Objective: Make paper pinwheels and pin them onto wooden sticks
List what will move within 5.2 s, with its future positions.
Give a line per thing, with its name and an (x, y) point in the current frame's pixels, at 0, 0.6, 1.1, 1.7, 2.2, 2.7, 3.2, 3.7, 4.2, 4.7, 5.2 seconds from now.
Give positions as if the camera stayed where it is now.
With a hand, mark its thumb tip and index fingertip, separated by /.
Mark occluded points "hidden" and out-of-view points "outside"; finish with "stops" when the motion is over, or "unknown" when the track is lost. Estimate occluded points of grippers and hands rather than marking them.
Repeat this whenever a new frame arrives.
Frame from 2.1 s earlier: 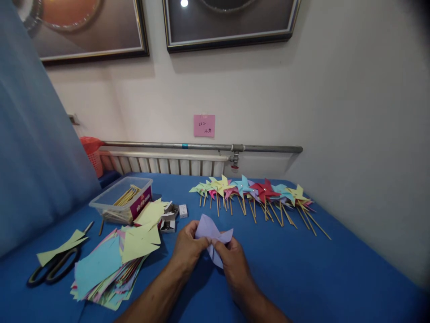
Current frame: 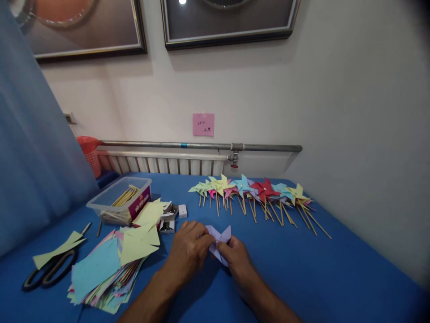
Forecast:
left hand: (210, 236)/(214, 242) (208, 240)/(214, 244) (206, 239)/(214, 244) (212, 234)/(208, 230) (217, 245)/(212, 233) (217, 244)/(211, 234) (215, 243)/(210, 235) (215, 243)/(210, 235) (213, 233)/(208, 235) (218, 237)/(213, 237) (176, 217)/(179, 221)

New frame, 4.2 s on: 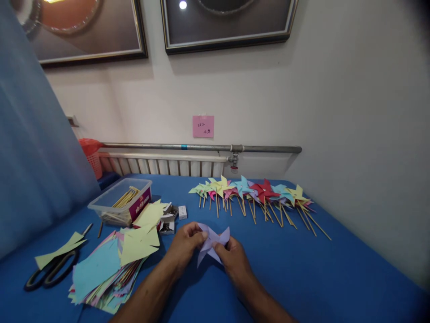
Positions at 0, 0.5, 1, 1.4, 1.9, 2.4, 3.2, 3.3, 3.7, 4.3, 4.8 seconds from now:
small box of thumbtacks: (167, 227) (167, 227) hidden hidden hidden hidden hidden hidden hidden hidden (181, 228)
left hand: (212, 234)/(207, 235) (216, 238)/(212, 238) (176, 218)/(179, 221) (163, 224)/(167, 228) (164, 222)/(168, 220) (170, 225)/(171, 222) (171, 225)/(175, 223) (172, 224)/(175, 224) (178, 224)/(176, 228) (178, 225)/(178, 228) (177, 224)/(175, 224)

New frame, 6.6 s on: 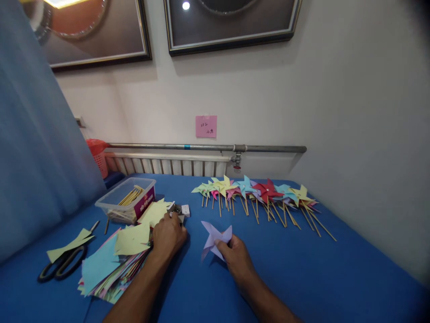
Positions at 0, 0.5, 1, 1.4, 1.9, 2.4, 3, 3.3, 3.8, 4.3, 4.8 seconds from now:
small box of thumbtacks: hidden hidden (183, 225) (182, 224) (179, 224) (179, 223) (170, 226) stops
left hand: (180, 224)/(176, 220) (183, 222)/(175, 221) (175, 220)/(177, 223) (176, 222)/(176, 226) (172, 223)/(174, 229) (172, 220)/(174, 223) (189, 227)/(194, 228) (195, 234)/(200, 236) (193, 238)/(198, 243) stops

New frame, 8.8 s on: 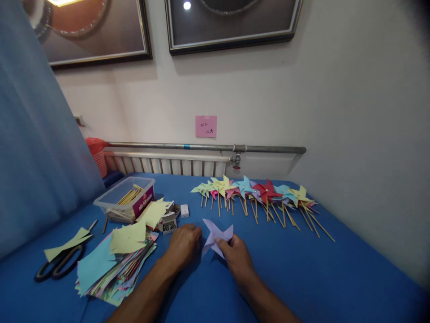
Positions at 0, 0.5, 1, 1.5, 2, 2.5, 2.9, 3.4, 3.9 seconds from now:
metal thumbtack: hidden hidden (199, 229) (216, 237) (215, 238) hidden hidden hidden hidden
left hand: (196, 236)/(198, 240) (194, 235)/(195, 240) (196, 228)/(199, 233) (208, 235)/(213, 240) (213, 238)/(213, 241) (212, 239)/(212, 242) stops

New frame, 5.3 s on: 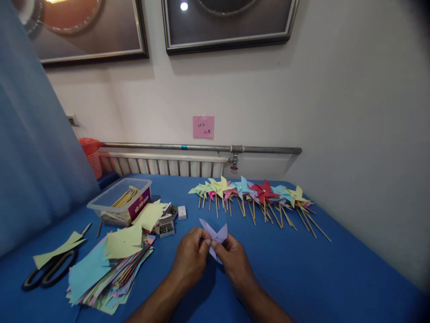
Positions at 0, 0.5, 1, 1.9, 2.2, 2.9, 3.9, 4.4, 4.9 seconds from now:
left hand: (207, 239)/(207, 246) (206, 239)/(207, 246) (206, 239)/(207, 245) (212, 235)/(209, 238) (212, 240)/(206, 243) (215, 242)/(210, 239) unknown

